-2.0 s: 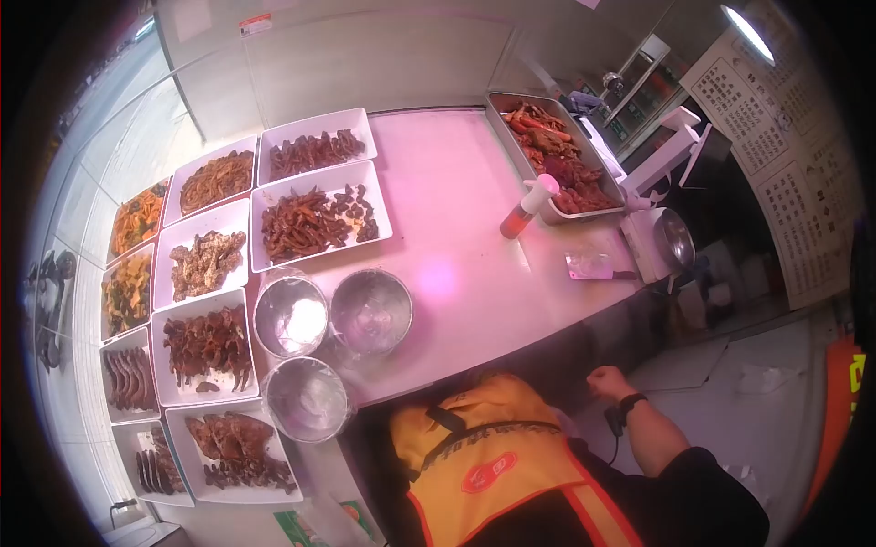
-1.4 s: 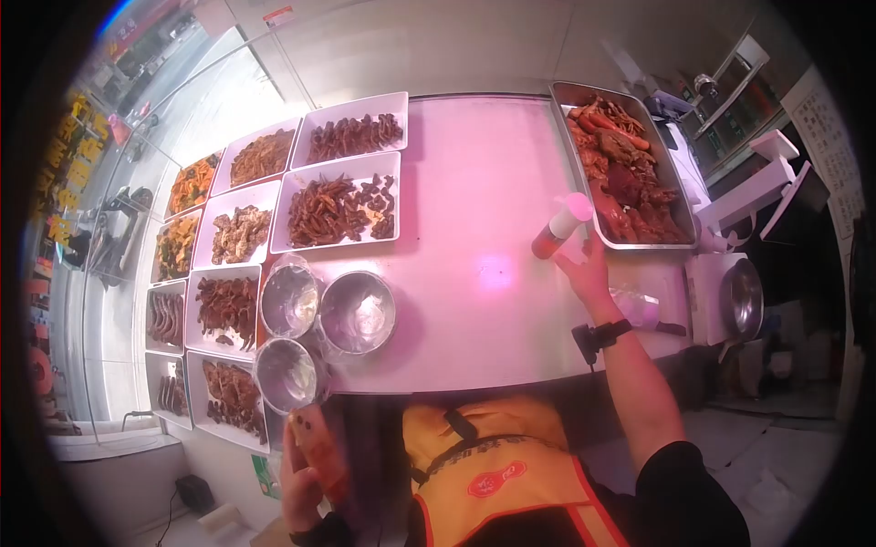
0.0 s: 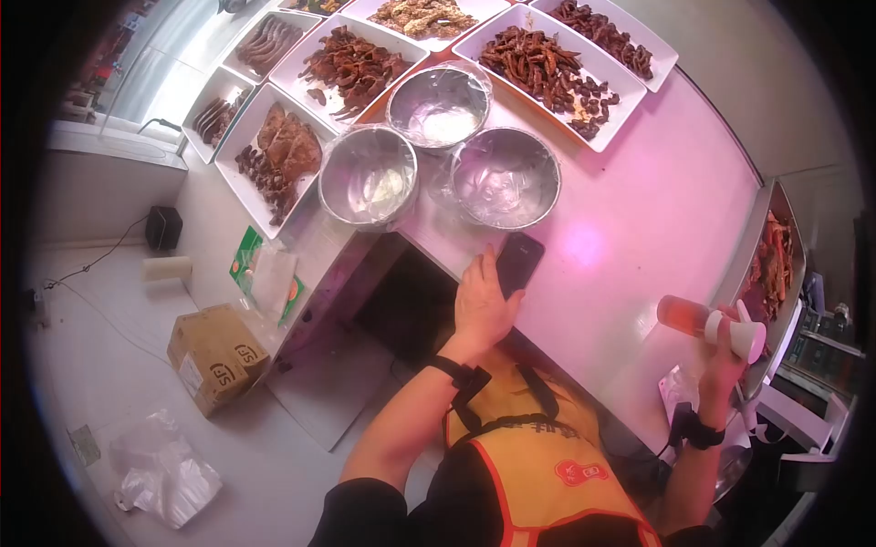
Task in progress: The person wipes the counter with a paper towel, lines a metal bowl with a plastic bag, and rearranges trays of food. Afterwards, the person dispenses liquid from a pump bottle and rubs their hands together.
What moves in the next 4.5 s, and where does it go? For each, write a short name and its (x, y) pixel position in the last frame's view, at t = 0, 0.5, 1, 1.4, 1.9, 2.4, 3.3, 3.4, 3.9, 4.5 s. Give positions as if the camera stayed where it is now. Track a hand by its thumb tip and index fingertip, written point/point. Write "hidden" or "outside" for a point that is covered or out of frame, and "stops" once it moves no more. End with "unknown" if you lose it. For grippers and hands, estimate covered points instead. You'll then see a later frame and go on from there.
pump bottle with orange liquid: (709, 325) (672, 362) (665, 371) (660, 369) (645, 339) (649, 345) (602, 329) (540, 309) (431, 214) (429, 216)
white paper towel roll: hidden hidden hidden hidden hidden hidden (347, 322) (360, 343) (339, 340) (369, 332)
left hand: (518, 293)/(488, 248) (526, 289)/(497, 250) (524, 290)/(505, 251) (518, 288)/(498, 249) (405, 344)/(398, 334) (340, 306)/(340, 306) (342, 331)/(349, 326) (354, 353)/(364, 341) (329, 360)/(348, 325) (355, 351)/(393, 320)
right hand: (726, 321)/(734, 306) (676, 363)/(690, 345) (653, 373)/(667, 358) (650, 370)/(665, 355) (653, 336)/(668, 319) (599, 410)/(615, 392) (600, 331)/(620, 310) (527, 317)/(541, 285) (402, 228)/(421, 206) (415, 357)/(422, 346)

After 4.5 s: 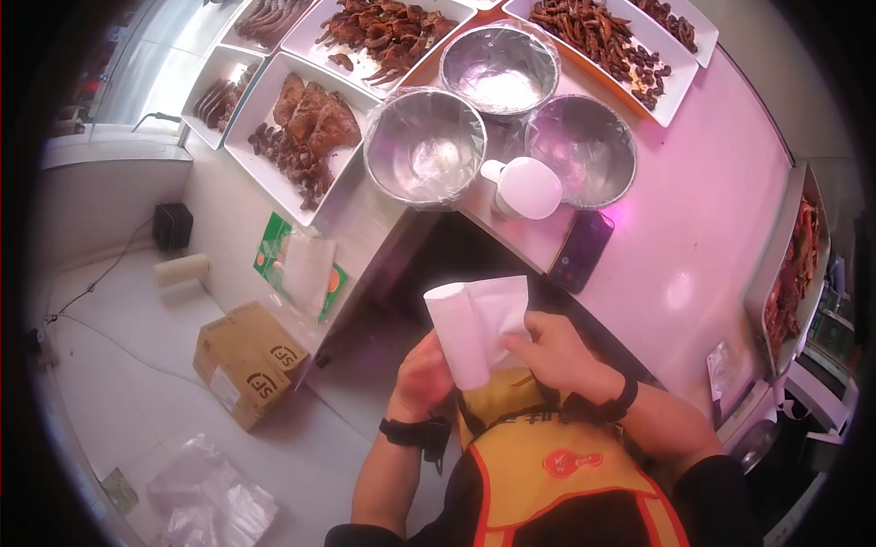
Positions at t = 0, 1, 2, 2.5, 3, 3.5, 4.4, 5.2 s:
white paper towel roll: (458, 335) (383, 270) (376, 272) stops
white paper towel sheet: (504, 312) (557, 344) (695, 233) (673, 152) (630, 129) (649, 141) (732, 236) (671, 250)
left hand: (437, 355)/(470, 312) (371, 273)/(367, 286) (369, 277)/(356, 279) (432, 359)/(411, 345) (425, 370)/(403, 358) (410, 376)/(393, 369) (405, 346)/(399, 344) (428, 346)/(418, 344)
right hand: (502, 354)/(504, 339) (592, 342)/(597, 333) (668, 235)/(699, 228) (644, 165)/(667, 140) (626, 173)/(632, 127) (636, 177)/(645, 136) (703, 239)/(725, 227) (637, 285)/(666, 251)

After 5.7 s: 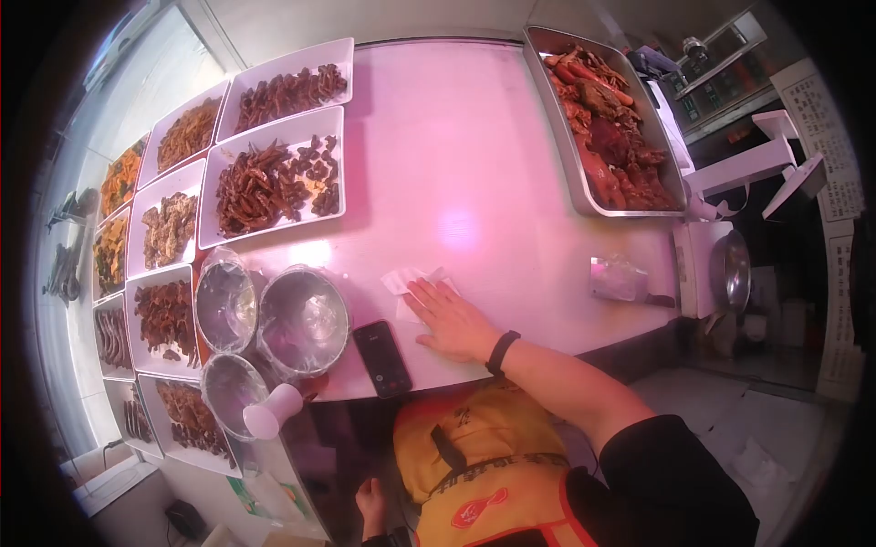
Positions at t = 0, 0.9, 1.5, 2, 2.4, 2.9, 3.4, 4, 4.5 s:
white paper towel sheet: (415, 287) (413, 293) (352, 244) (337, 246) (489, 307) (545, 328) (526, 372) (522, 358) (515, 329)
left hand: (373, 480)/(371, 479) (377, 444)/(375, 440) (413, 518)/(411, 517) (366, 497)/(365, 496) (382, 474)/(378, 471) (485, 374)/(479, 360) (504, 359)/(512, 359) (501, 387)/(505, 370) (420, 427)/(423, 403)
right hand: (421, 337)/(418, 291) (417, 354)/(404, 310) (362, 272)/(342, 246) (355, 263)/(332, 248) (506, 333)/(486, 320) (548, 318)/(537, 312) (529, 350)/(519, 356) (530, 354)/(530, 350) (521, 343)/(517, 335)

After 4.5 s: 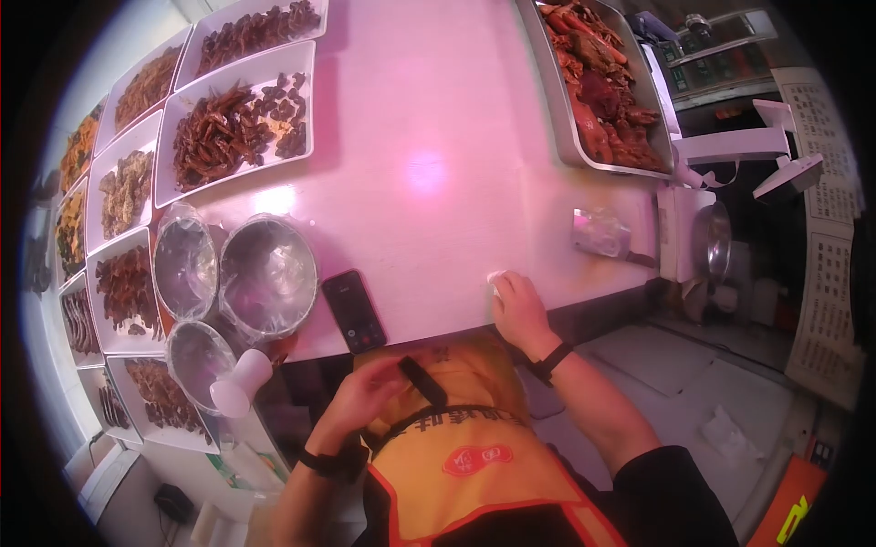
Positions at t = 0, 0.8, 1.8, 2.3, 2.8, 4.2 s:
white paper towel sheet: (495, 279) (488, 306) (652, 227) (655, 234) stops
left hand: (398, 386)/(400, 360) (361, 415)/(363, 404) (437, 407)/(431, 394) (500, 362)/(489, 347) (621, 329)/(612, 319) (585, 310)/(576, 319)
right hand: (502, 294)/(498, 286) (504, 308)/(495, 301) (656, 235)/(653, 230) (689, 304)/(695, 300) (716, 431)/(715, 431) (644, 335)/(635, 318)

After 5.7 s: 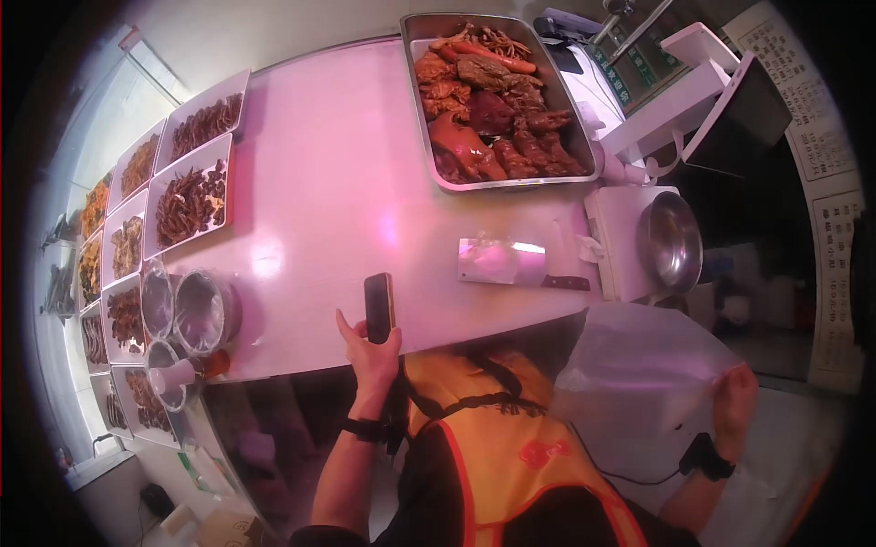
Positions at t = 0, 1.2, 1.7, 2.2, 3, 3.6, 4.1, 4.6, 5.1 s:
smartphone: (379, 308) (435, 309) stops
clear plastic bag: (641, 376) (677, 367) (697, 305) (689, 304) (796, 264) (730, 250) (678, 229) (676, 250) (709, 266)
metal bowl: (671, 242) (671, 242) (671, 242) (671, 242) (671, 242) (671, 242) (671, 242) (682, 249) (712, 264)
left hand: (393, 330)/(335, 314) (683, 331)/(679, 340) (703, 320)/(691, 322) (677, 263)/(676, 269) (761, 272)/(768, 272) (727, 295)/(731, 285) (678, 225)/(672, 215) (654, 245)/(643, 243) (696, 267)/(686, 239)
right hand: (730, 372)/(727, 372) (679, 352)/(687, 358) (701, 326)/(706, 326) (701, 314)/(708, 318) (795, 318)/(798, 314) (757, 259)/(747, 255) (707, 201)/(702, 213) (710, 297)/(697, 278) (741, 293)/(733, 275)

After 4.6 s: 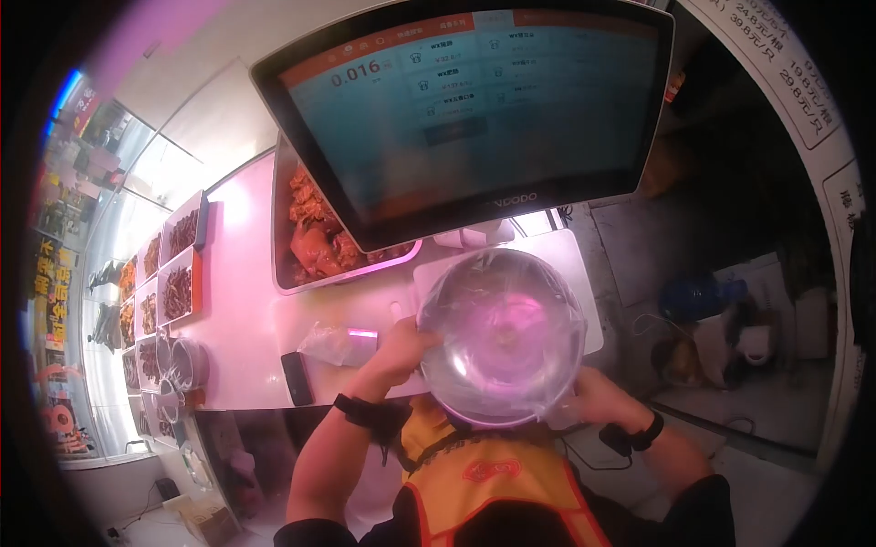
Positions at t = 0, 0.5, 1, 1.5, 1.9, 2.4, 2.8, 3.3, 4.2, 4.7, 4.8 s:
white paper towel sheet: (424, 331) (424, 331) (424, 331) (424, 331) (424, 331) (424, 331) (424, 331) (410, 312) (259, 231) (355, 319) (381, 332)
clear plastic bag: (501, 336) (519, 367) (544, 332) (503, 312) (511, 304) stops
metal bowl: (501, 336) (514, 368) (538, 329) (501, 314) (511, 304) stops
left hand: (441, 338)/(443, 331) (446, 379)/(462, 335) (491, 375)/(500, 363) (516, 368)/(537, 317) (522, 348)/(536, 314) (511, 343)/(524, 309) (288, 405)/(287, 394) (240, 351)/(236, 345) (243, 340)/(237, 333) stops
right hand: (548, 403)/(544, 371) (614, 401)/(613, 368) (569, 398)/(556, 365) (555, 340)/(542, 312) (564, 318)/(554, 299) (563, 312)/(551, 304) (511, 352)/(517, 330) (410, 327)/(412, 326) (266, 230)/(266, 230) (358, 311)/(359, 308) (383, 322)/(386, 320)

